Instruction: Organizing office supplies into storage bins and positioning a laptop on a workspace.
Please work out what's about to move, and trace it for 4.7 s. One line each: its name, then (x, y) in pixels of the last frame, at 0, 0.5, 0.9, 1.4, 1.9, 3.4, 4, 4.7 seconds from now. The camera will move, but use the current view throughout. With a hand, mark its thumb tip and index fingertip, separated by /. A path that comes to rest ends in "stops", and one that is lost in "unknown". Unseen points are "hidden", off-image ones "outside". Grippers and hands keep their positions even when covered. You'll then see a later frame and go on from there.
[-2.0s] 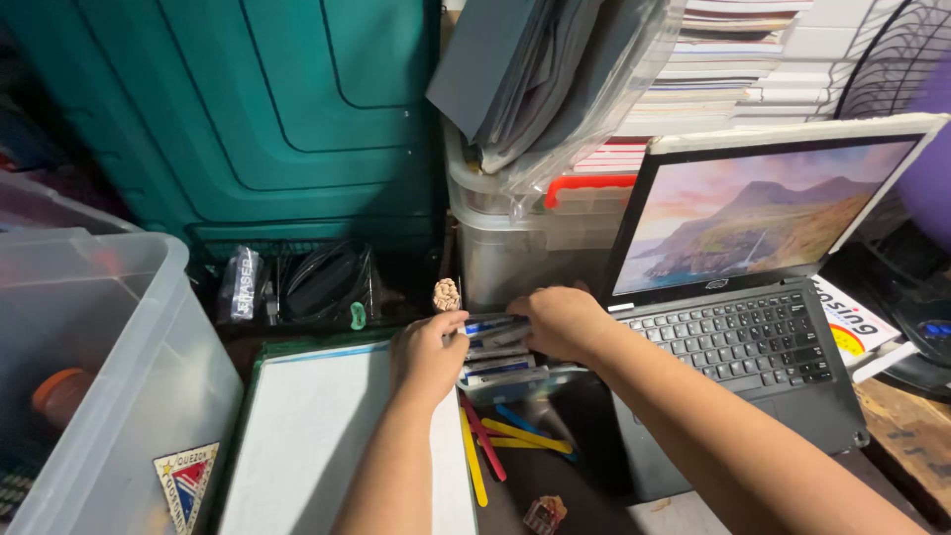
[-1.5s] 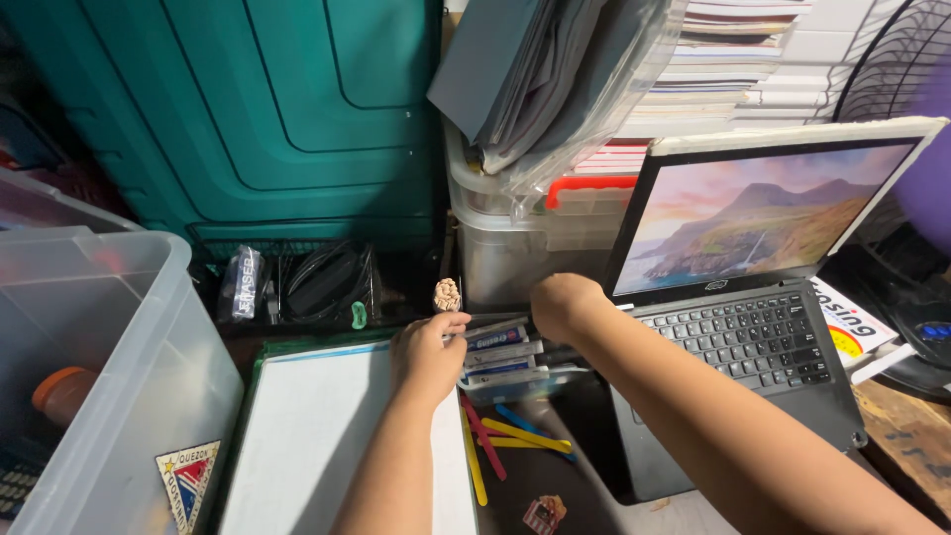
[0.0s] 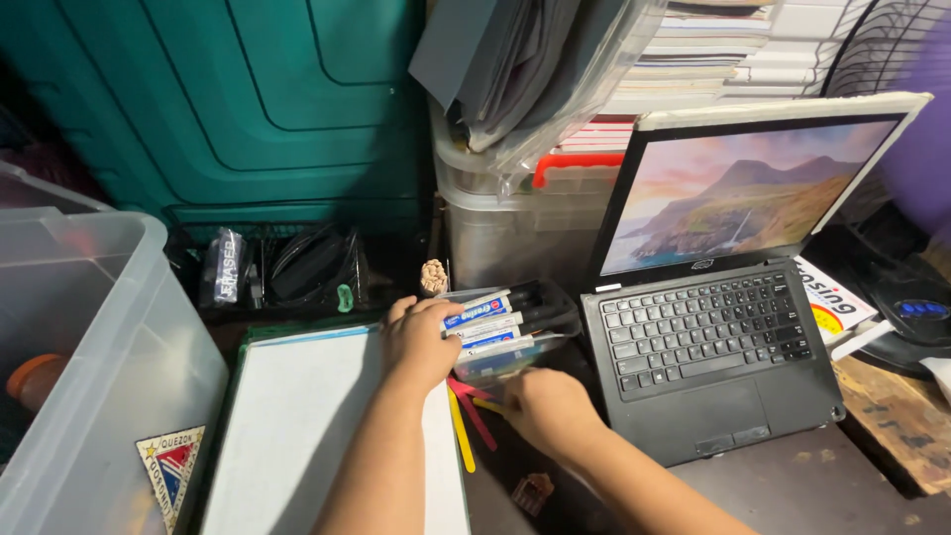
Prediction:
yellow craft stick: (511, 418) (511, 418) (511, 418) (511, 418) (511, 418) (511, 418) (511, 418) (485, 407)
yellow craft stick: (493, 406) (469, 298) (462, 303) hidden hidden hidden hidden hidden
left hand: (453, 339)/(458, 309) (449, 336)/(445, 294) stops
right hand: (512, 408)/(515, 408) (496, 299)/(483, 286) (485, 298)/(475, 292) (482, 316)/(486, 313) (499, 367)/(497, 358) (482, 302)/(461, 292) (488, 306)/(467, 288) (511, 408)/(512, 404)

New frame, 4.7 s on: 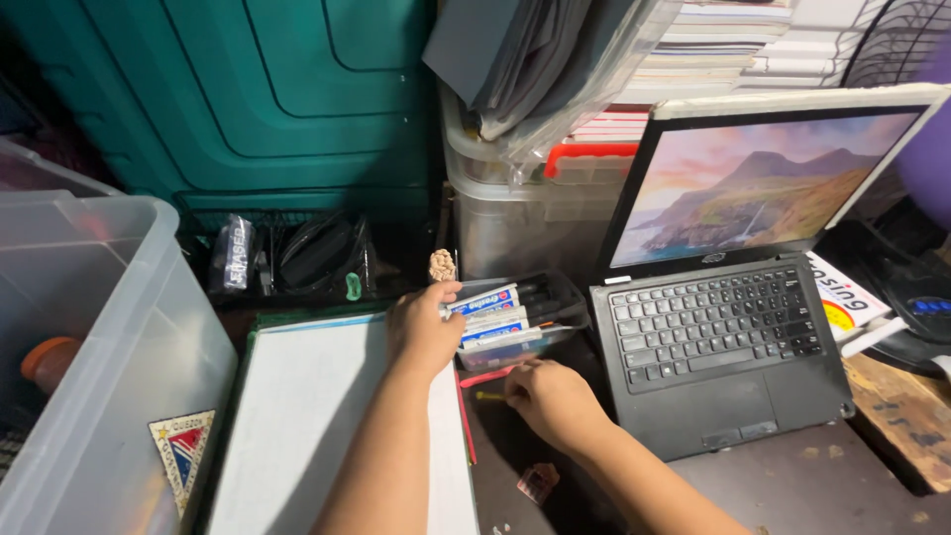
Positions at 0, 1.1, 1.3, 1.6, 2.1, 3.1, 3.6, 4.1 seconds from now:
red craft stick: (467, 428) (467, 428) (467, 428) (467, 428) (467, 428) (467, 428) (467, 420) (485, 404)
right hand: (519, 400)/(519, 395) (503, 300)/(486, 285) (506, 356)/(496, 349) (510, 390)/(501, 370) (515, 354)/(514, 347) (481, 379)/(479, 370) (469, 428)/(464, 401) (503, 406)/(493, 393)

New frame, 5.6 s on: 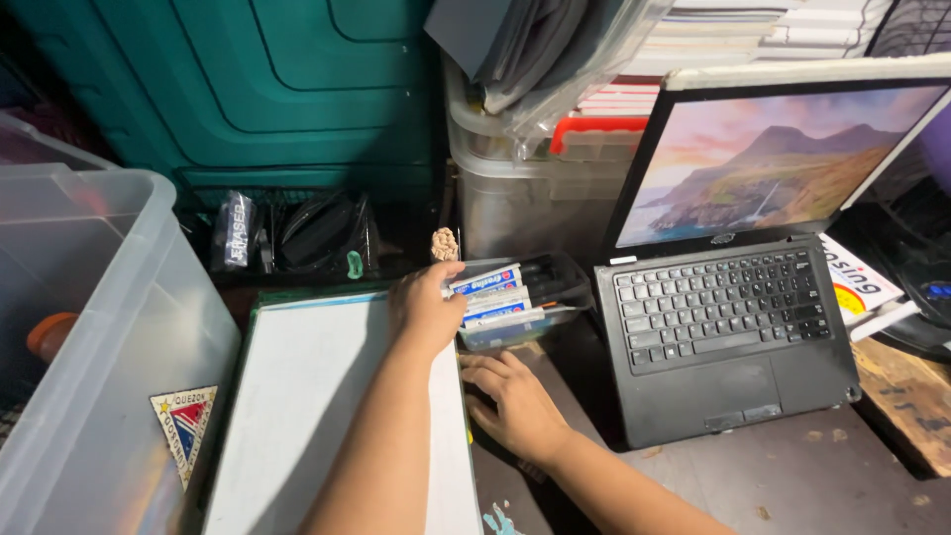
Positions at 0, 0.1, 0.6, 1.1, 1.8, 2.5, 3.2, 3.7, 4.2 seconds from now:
white Erasing marker box: (857, 284) (857, 284) (857, 284) (857, 284) (857, 284) (857, 284) (857, 284) (857, 284) (838, 284)
yellow craft stick: (468, 428) (468, 428) (469, 416) (475, 375) hidden hidden hidden hidden hidden
left hand: (458, 294)/(461, 267) (458, 294)/(461, 267) (457, 295)/(461, 267) (459, 295)/(462, 267) (455, 292)/(454, 261) (454, 294)/(455, 262) (452, 290)/(453, 263) (486, 293)/(487, 288) (646, 335)/(653, 330)
right hand: (470, 407)/(461, 379) (470, 407)/(462, 379) (489, 401)/(471, 386) (489, 384)/(491, 374) (495, 264)/(481, 258) (470, 298)/(474, 273) (506, 392)/(497, 364) (516, 416)/(505, 378) (842, 309)/(857, 322)

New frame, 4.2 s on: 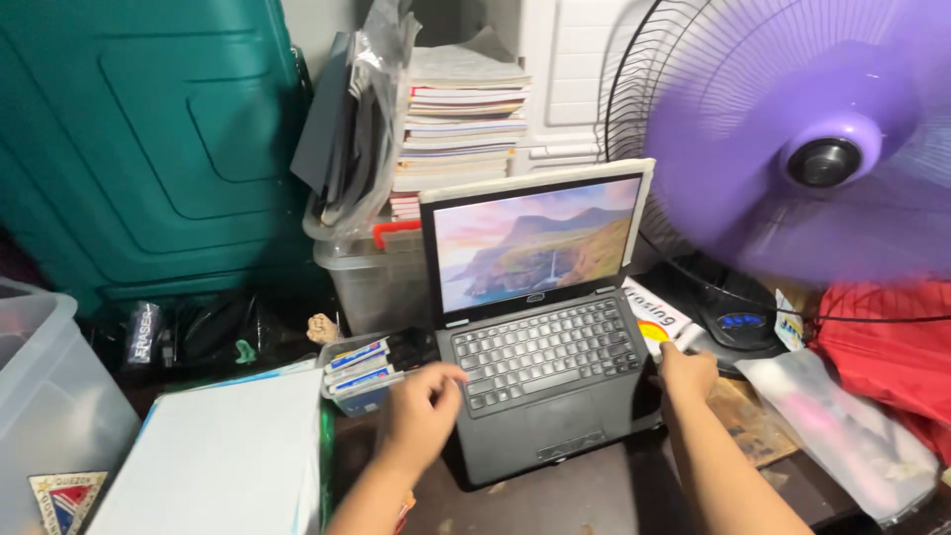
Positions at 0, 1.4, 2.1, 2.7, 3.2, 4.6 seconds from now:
white Erasing marker box: (657, 321) (399, 423) (358, 453) (358, 457) stops
left hand: (453, 383)/(461, 378) (383, 435)/(369, 388) (337, 425)/(333, 398) (334, 420)/(335, 401) (328, 426)/(334, 412) (339, 429)/(351, 409)
right hand: (666, 341)/(686, 350) (412, 437)/(407, 397) (372, 422)/(351, 404) (367, 418)/(364, 403) (376, 425)/(364, 402) (376, 455)/(357, 423)

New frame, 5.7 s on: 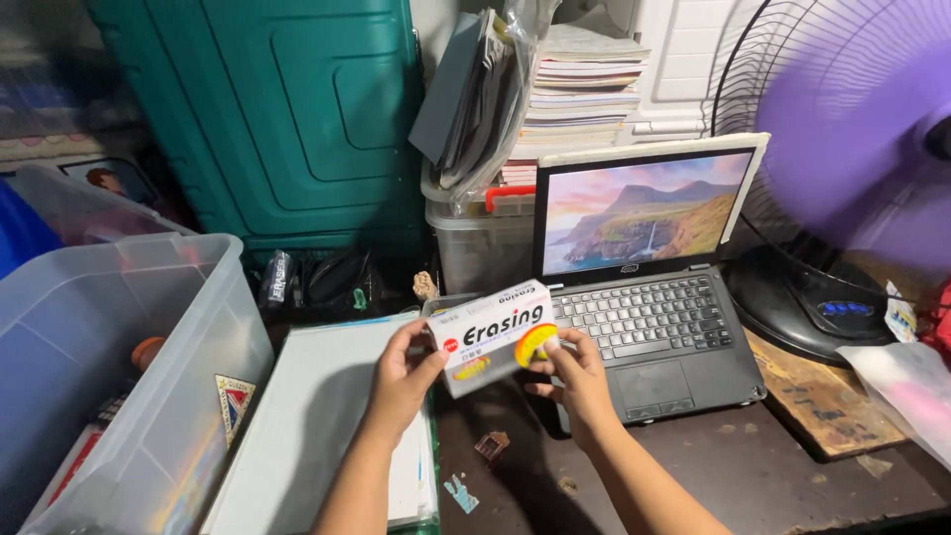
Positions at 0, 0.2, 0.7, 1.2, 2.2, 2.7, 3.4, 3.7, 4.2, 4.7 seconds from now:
white Erasing marker box: (493, 336) (488, 336) (475, 337) (435, 274) (400, 261) (392, 281) stops
large clear plastic bin: (126, 383) (126, 383) (126, 383) (126, 383) (126, 383) (126, 383) (5, 466) (18, 452) (68, 428) (85, 408)
black remote control: (121, 416) (121, 416) (121, 416) (121, 416) (121, 416) (121, 416) (121, 416) (121, 416) (121, 416) (159, 412)
left hand: (444, 354)/(432, 321) (432, 364)/(433, 326) (420, 375)/(413, 320) (367, 345)/(361, 326) (389, 350)/(381, 327) (376, 361)/(370, 327) (170, 394)/(162, 377) (255, 413)/(248, 405) (290, 454)/(291, 451) (198, 394)/(192, 395)
right hand: (550, 344)/(552, 334) (568, 324)/(553, 312) (518, 354)/(538, 305) (457, 299)/(474, 250) (390, 297)/(395, 257) (405, 379)/(396, 349) (397, 413)/(384, 400) (282, 401)/(260, 344) (317, 435)/(280, 403) (338, 431)/(291, 397)

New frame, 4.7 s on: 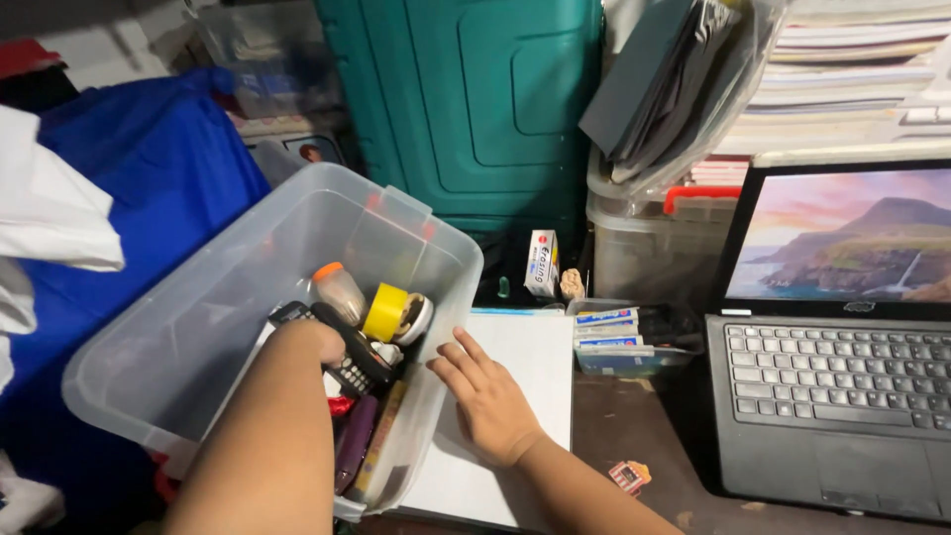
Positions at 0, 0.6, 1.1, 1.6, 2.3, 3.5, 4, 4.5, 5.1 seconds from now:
yellow tape roll: (386, 312) (386, 312) (393, 296) (384, 316) (519, 236) (519, 332) stops
white tape roll: (415, 318) (415, 318) (420, 309) (412, 293) (530, 281) (520, 370) stops
black remote control: (330, 351) (319, 319) (303, 319) (303, 319) (303, 319) (303, 319) (303, 319) hidden hidden
left hand: (357, 341)/(353, 340) (361, 347)/(366, 350) (418, 325)/(406, 305) (402, 274)/(384, 285) (520, 301)/(522, 271) (399, 329)/(377, 327) (373, 363)/(369, 341) (323, 369)/(316, 358) (339, 388)/(336, 382)

